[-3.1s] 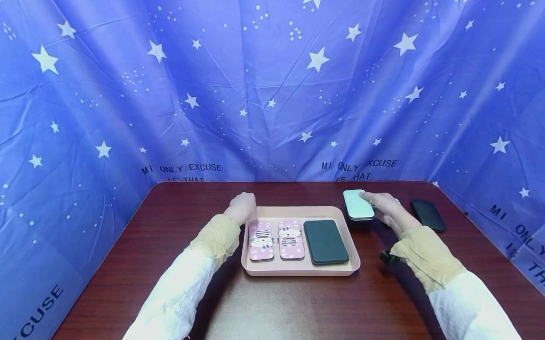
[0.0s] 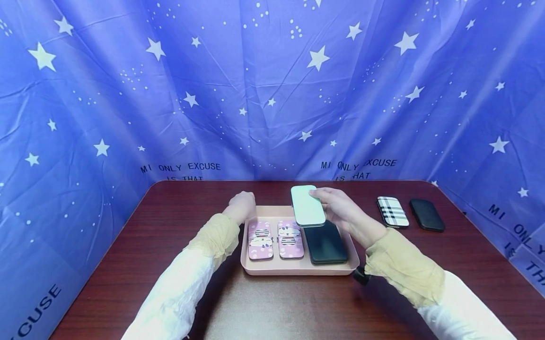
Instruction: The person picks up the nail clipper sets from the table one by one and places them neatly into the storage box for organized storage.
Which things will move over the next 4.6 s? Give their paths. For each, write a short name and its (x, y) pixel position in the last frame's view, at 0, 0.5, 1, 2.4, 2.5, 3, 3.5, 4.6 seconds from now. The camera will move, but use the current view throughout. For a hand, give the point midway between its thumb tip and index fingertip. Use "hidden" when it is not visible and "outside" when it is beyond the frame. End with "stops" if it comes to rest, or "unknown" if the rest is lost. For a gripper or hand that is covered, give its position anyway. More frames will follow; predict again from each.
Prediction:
mint green nail clipper case: (307, 206) (294, 216) (285, 226) (265, 233) (264, 234) (259, 235) stops
right hand: (316, 194) (304, 203) (294, 213) (277, 223) (277, 224) (271, 225) stops

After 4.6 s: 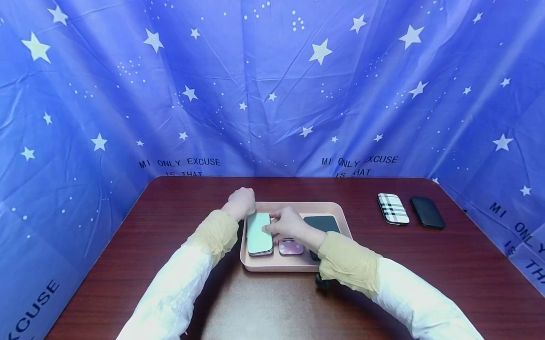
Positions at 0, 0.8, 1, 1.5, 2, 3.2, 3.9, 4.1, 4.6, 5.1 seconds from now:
right hand: (273, 224) (274, 227) (274, 226) (275, 226) (276, 221) (308, 190) (337, 177) unknown

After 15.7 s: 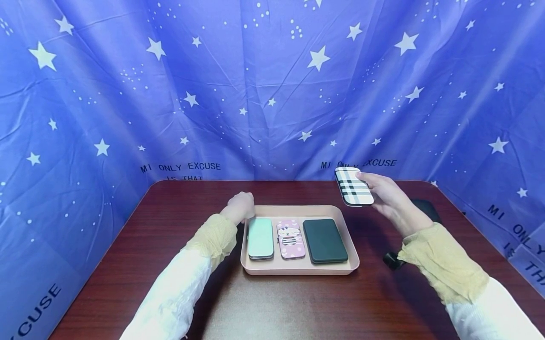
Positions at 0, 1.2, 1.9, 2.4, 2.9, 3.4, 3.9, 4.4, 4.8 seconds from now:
white plaid nail clipper case: (353, 186) (331, 194) (317, 201) (310, 208) (301, 215) (297, 222) (293, 226) (291, 231) (292, 233)
right hand: (363, 175) (342, 182) (326, 189) (319, 195) (312, 202) (307, 210) (302, 215) stops

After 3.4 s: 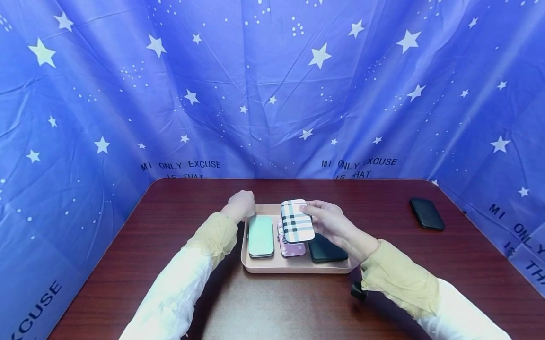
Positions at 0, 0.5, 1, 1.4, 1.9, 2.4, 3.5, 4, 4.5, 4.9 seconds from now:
white plaid nail clipper case: (297, 221) (293, 225) (292, 230) (293, 231) (291, 231) stops
right hand: (308, 209) (303, 214) (303, 216) (303, 218) (301, 219) (299, 220) (301, 221) (303, 228) stops

